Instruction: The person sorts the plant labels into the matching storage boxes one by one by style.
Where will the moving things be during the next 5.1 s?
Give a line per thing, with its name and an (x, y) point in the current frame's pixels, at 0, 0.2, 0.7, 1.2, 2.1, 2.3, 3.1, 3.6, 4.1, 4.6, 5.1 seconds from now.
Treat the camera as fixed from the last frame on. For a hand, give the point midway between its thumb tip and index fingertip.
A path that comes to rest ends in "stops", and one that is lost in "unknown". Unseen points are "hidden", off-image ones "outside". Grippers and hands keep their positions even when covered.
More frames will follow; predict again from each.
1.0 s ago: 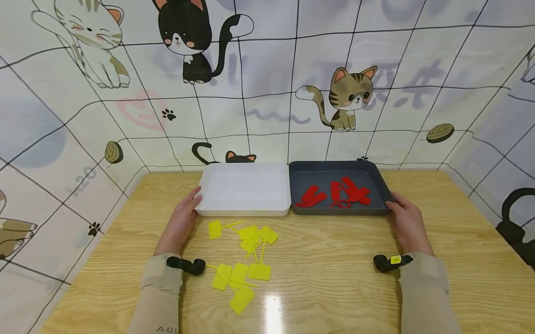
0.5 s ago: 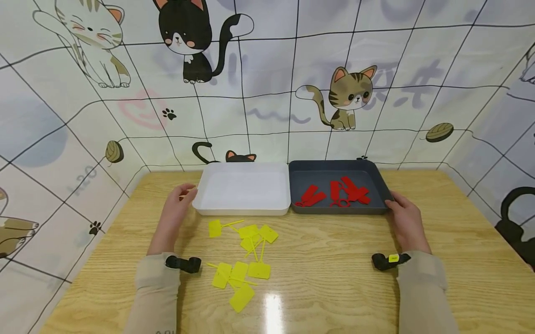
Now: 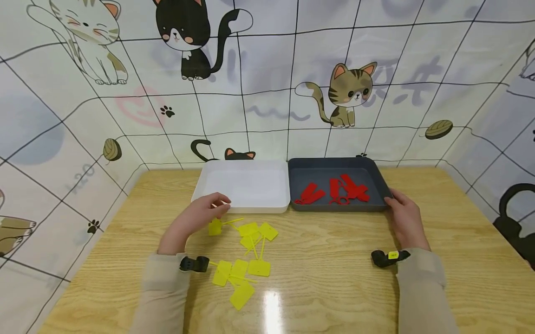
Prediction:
yellow plant label: (267, 233) (267, 233) (267, 233) (271, 234) (271, 237) (272, 237) (272, 237) (273, 239) (271, 239) (265, 231) (253, 213)
left hand: (233, 205) (243, 212) (269, 229) (275, 234) (273, 235) (273, 235) (274, 235) (274, 238) (275, 235) (271, 228) (258, 210)

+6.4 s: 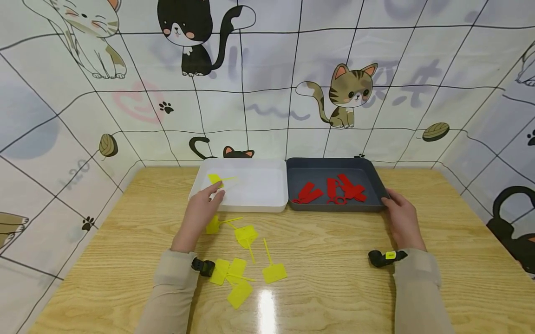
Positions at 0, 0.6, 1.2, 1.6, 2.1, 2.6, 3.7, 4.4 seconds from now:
yellow plant label: (217, 180) (222, 184) (222, 189) stops
left hand: (226, 187) (232, 194) (235, 198) (236, 199) (237, 198) (237, 199) (229, 190) (222, 211)

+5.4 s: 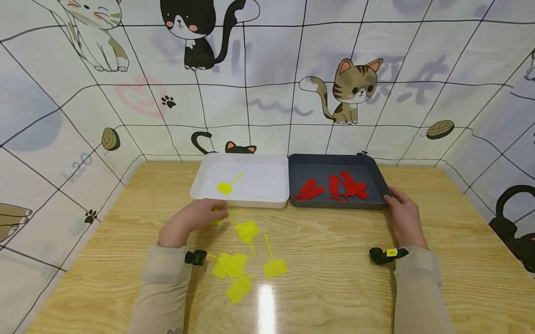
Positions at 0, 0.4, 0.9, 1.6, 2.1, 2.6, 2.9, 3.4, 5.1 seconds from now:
yellow plant label: (219, 219) (226, 217) (228, 218) (232, 224) (234, 226) (235, 228) (235, 225) (233, 228) (238, 193)
left hand: (230, 209) (235, 216) (236, 215) (237, 220) (239, 225) (242, 226) (239, 229) (240, 230) (236, 200)

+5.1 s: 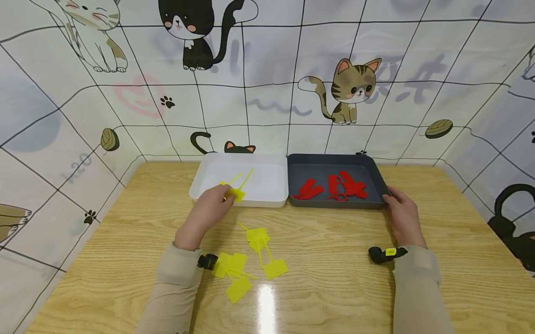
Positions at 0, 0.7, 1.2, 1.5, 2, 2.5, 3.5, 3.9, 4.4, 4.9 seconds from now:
left hand: (236, 200) (234, 186) (233, 187) (236, 190) (237, 192) (243, 199) (244, 205) (245, 204) (244, 201) (243, 197)

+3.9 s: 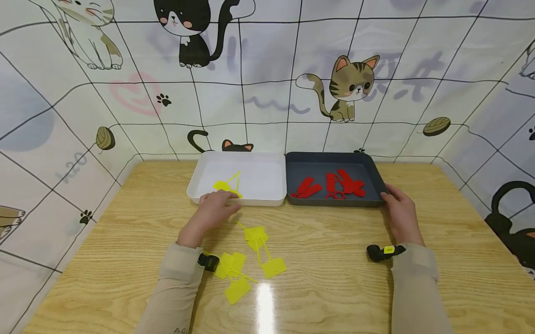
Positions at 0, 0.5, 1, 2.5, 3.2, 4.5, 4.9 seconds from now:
left hand: (243, 203) (242, 199) (241, 196) (237, 191) (241, 221) (259, 235) (263, 237)

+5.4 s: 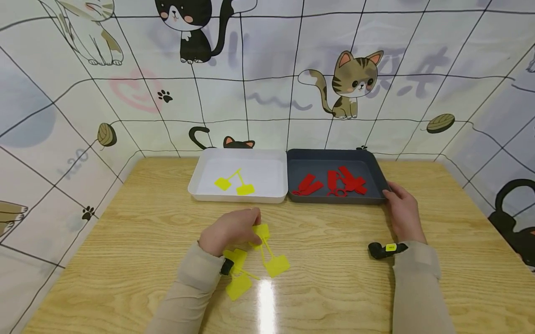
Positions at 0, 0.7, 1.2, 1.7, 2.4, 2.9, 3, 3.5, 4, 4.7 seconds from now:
yellow plant label: (262, 231) (262, 230) (262, 230) (260, 225) (259, 211) (256, 206) (254, 204) (253, 198) (253, 186) (256, 183)
left hand: (263, 235) (260, 235) (257, 233) (255, 227) (262, 207) (257, 197) (257, 197) (254, 196) (256, 190) (259, 193)

